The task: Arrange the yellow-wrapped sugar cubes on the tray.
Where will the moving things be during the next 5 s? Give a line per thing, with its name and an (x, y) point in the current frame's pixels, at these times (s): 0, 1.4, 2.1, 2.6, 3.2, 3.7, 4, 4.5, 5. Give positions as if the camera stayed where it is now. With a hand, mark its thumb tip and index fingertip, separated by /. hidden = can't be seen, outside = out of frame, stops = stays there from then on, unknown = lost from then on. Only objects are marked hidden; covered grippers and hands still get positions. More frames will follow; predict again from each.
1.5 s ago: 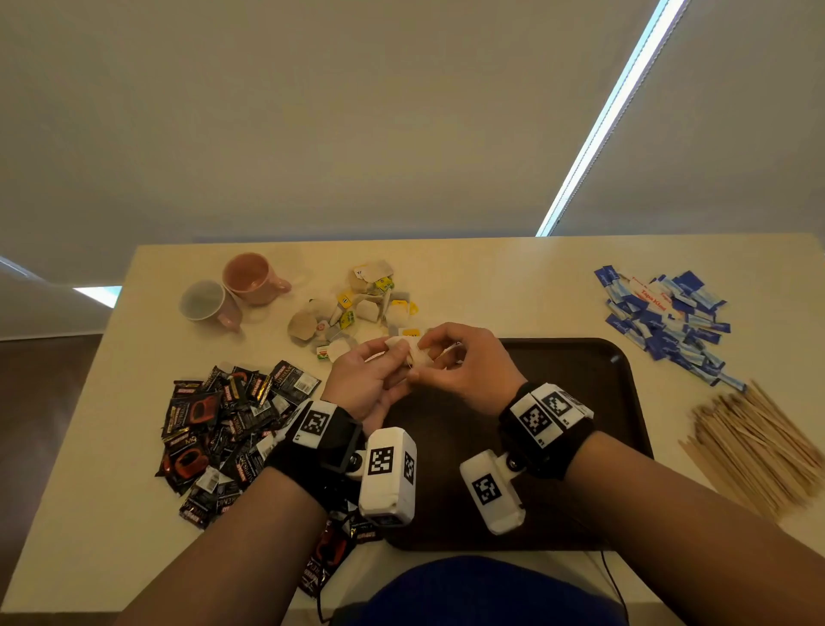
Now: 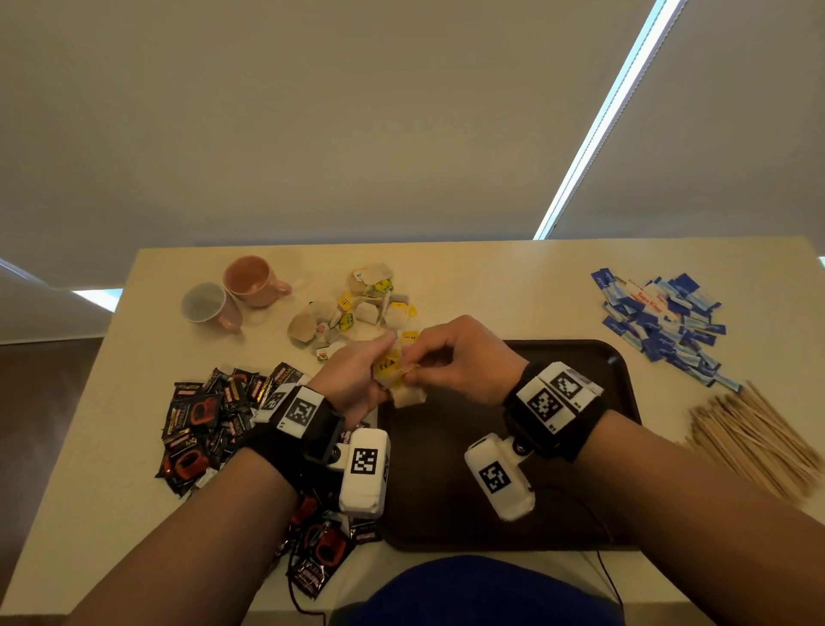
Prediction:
tea bag with yellow tag: (400, 382) (401, 387) (401, 385) (401, 385) (401, 385) (399, 388) (400, 392) (399, 385) (399, 399)
left hand: (389, 329)/(419, 345) (384, 387)/(383, 379) (387, 370)/(377, 357) (387, 368)/(384, 360) (400, 325)/(410, 319) (391, 324)/(406, 330) (390, 329)/(401, 337) (393, 329)/(398, 332) (392, 338)/(396, 337)
right hand: (407, 375)/(398, 366) (407, 380)/(417, 388) (441, 372)/(449, 373) (437, 364)/(440, 367) (436, 370)/(442, 377) (411, 386)/(424, 396) (407, 391)/(407, 394) (411, 386)/(408, 392) (412, 399)/(410, 403)

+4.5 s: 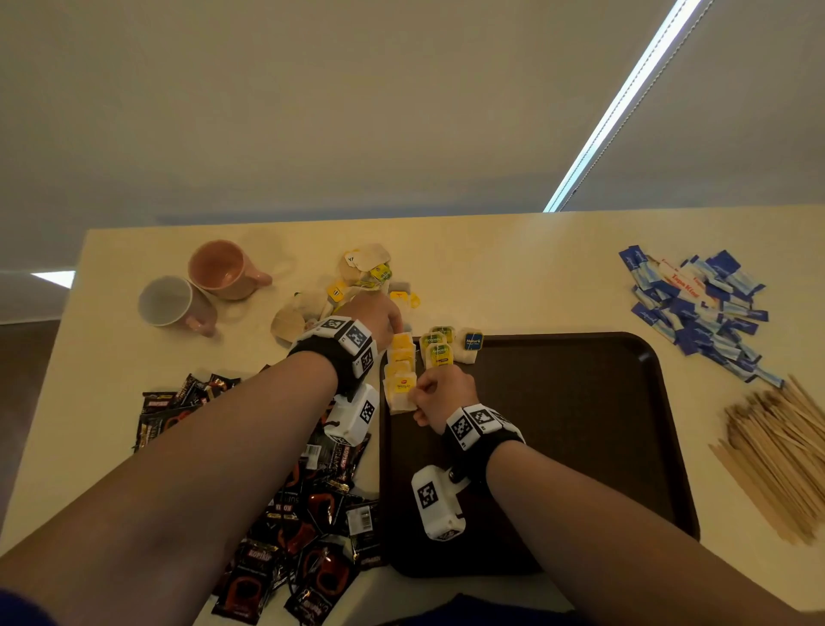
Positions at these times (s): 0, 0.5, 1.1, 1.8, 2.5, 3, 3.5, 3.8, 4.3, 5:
tea bag with yellow tag: (402, 391) (403, 408) stops
bunch of tea bags: (298, 319) (298, 319) (298, 319) (298, 319) (298, 319) (300, 309) (325, 308) (323, 305) (308, 307) (399, 412)
left hand: (394, 326)/(400, 329) (393, 337)/(397, 335) (389, 341)/(395, 330) (396, 394)/(395, 388) (396, 372)/(401, 374) (318, 326)/(284, 298) (348, 328)/(322, 300) (332, 327)/(314, 309) (325, 316)/(317, 300) (405, 377)/(414, 364)
right hand: (416, 391)/(413, 398) (418, 406)/(416, 410) (408, 410)/(416, 404) (403, 415)/(414, 408) (408, 410)/(420, 407) (401, 338)/(412, 342) (406, 374)/(417, 375) (412, 372)/(420, 375) (417, 368)/(424, 377) (473, 418)/(449, 410)

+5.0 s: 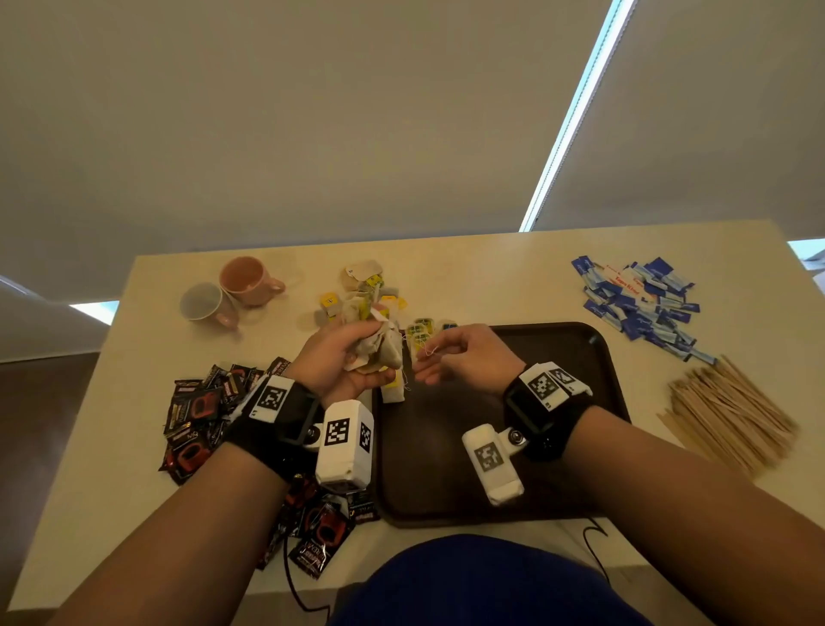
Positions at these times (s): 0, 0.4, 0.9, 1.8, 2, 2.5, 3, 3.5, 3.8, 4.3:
bunch of tea bags: (379, 347) (381, 375) (365, 341) (371, 309) (368, 304) (363, 289) (366, 272) (367, 268) (377, 288) (384, 333)
left hand: (383, 323)/(391, 319) (381, 369)/(406, 372) (391, 336)/(387, 325) (413, 319)/(394, 321) (396, 314)/(386, 311) (390, 294)/(389, 291) (391, 275)/(389, 277) (392, 269)/(390, 272) (402, 294)/(398, 297) (409, 341)/(402, 349)
right hand: (440, 366)/(420, 359) (453, 305)/(429, 304) (435, 315)/(417, 326) (425, 311)/(412, 313) (428, 288)/(425, 280) (400, 311)/(400, 307) (405, 361)/(395, 365) (410, 375)/(413, 370) (424, 345)/(416, 346) (420, 307)/(416, 302)

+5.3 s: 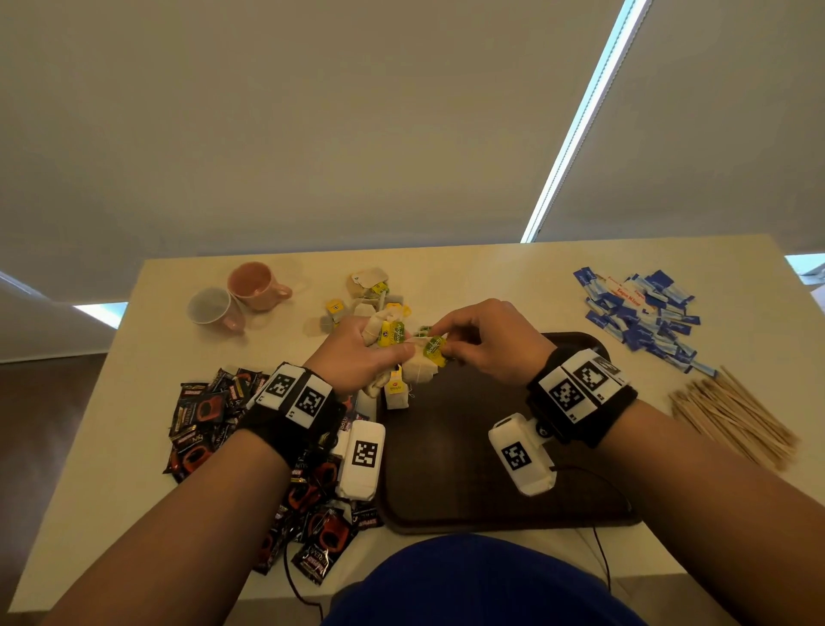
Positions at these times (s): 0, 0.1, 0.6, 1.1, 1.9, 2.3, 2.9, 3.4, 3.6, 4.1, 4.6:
white tea bag: hidden hidden hidden hidden hidden (405, 321) (418, 289) (418, 299) (417, 308) (428, 307) (481, 317)
left hand: (412, 344)/(413, 338) (412, 345)/(413, 338) (411, 345)/(414, 339) (411, 341)/(414, 334) (421, 357)/(418, 354) (423, 358)/(423, 344) (421, 359)/(422, 336) (423, 350)/(411, 312) (420, 347)/(410, 305) (404, 339)/(402, 303) (402, 344)/(393, 303)
right hand: (439, 343)/(425, 329) (439, 343)/(425, 328) (439, 342)/(424, 327) (436, 337)/(430, 335) (403, 329)/(397, 322) (416, 314)/(414, 313) (432, 284)/(433, 282) (427, 295)/(432, 295) (422, 304)/(429, 304) (425, 305)/(434, 312) (482, 302)/(486, 302)

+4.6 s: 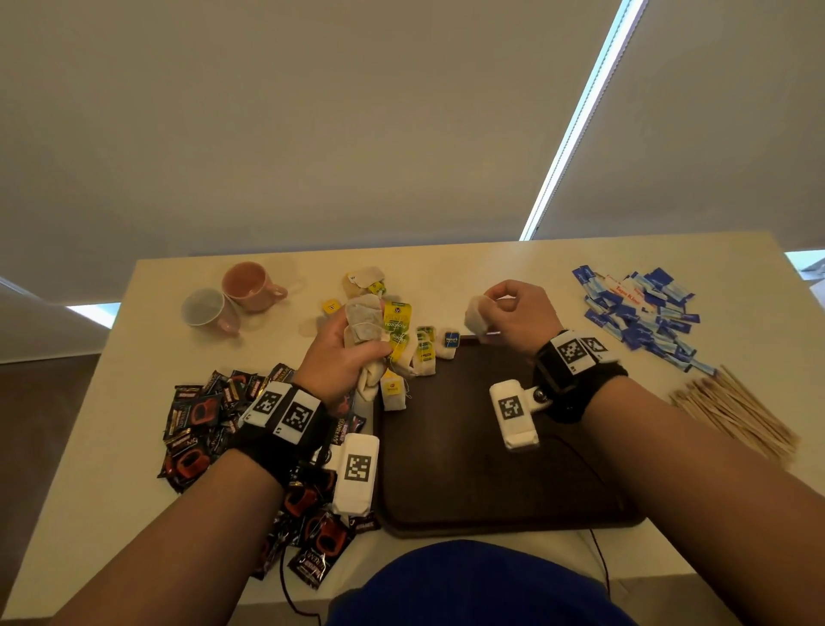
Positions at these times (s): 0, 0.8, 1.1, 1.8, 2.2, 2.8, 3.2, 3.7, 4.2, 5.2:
bunch of tea bags: (375, 328) (405, 320) (405, 322) (412, 355) (406, 360) (390, 356) (393, 336) (380, 321) (381, 321) (368, 344)
white tea bag: (478, 318) (467, 350) stops
tea bag with green tag: hidden hidden hidden (417, 317) (429, 307) (443, 307) (440, 316) (468, 322) (418, 315) (422, 357)
left hand: (398, 347)/(389, 305) (412, 336)/(412, 305) (416, 338)/(417, 307) (427, 361)/(429, 337) (421, 355)/(424, 336) (401, 331)/(406, 340) (426, 335)/(432, 315) (406, 311)/(404, 308) (411, 315)/(404, 313) (393, 337)/(391, 336)
right hand: (479, 302)/(483, 302) (465, 334)/(467, 337) (438, 292)/(440, 292) (416, 306)/(411, 305) (435, 296)/(430, 294) (452, 298)/(443, 295) (440, 308)/(432, 311) (467, 307)/(448, 309) (414, 321)/(414, 319) (429, 358)/(435, 361)

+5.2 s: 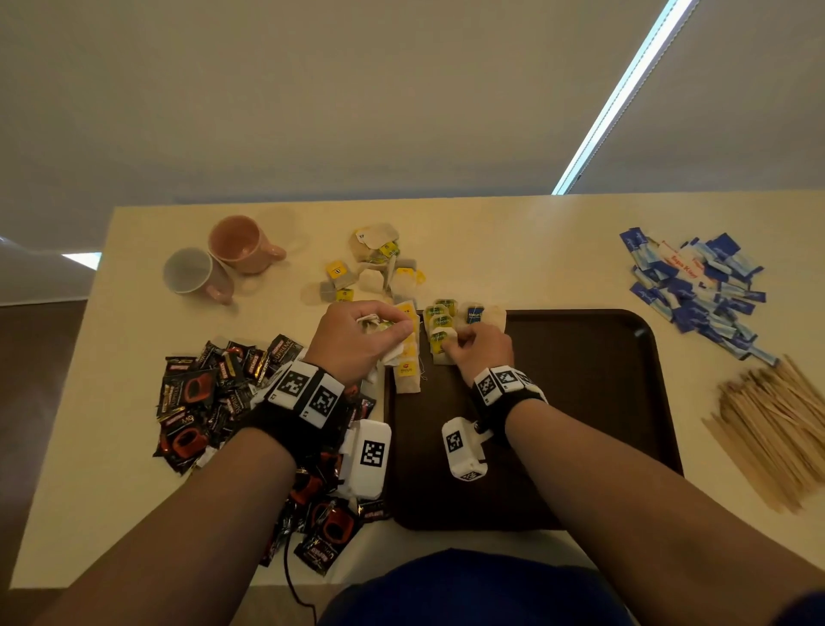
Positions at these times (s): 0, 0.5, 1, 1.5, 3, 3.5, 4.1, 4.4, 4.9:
bunch of tea bags: (380, 330) (376, 328) (378, 326) (373, 324) (390, 327) (414, 343) (402, 327) stops
left hand: (410, 323)/(408, 321) (407, 323)/(406, 320) (409, 321)/(407, 318) (404, 318)/(402, 315) (415, 312)/(413, 312) (432, 313)/(443, 326) (430, 319)/(426, 316) (433, 326)/(423, 314) (429, 320)/(430, 317)
right hand: (448, 336)/(455, 339) (435, 333)/(443, 341) (458, 303)/(454, 288) (443, 299)/(430, 301) (433, 320)/(437, 343) (437, 358)/(442, 356) (441, 349)/(438, 343) (448, 338)/(445, 340) (450, 325)/(447, 325)

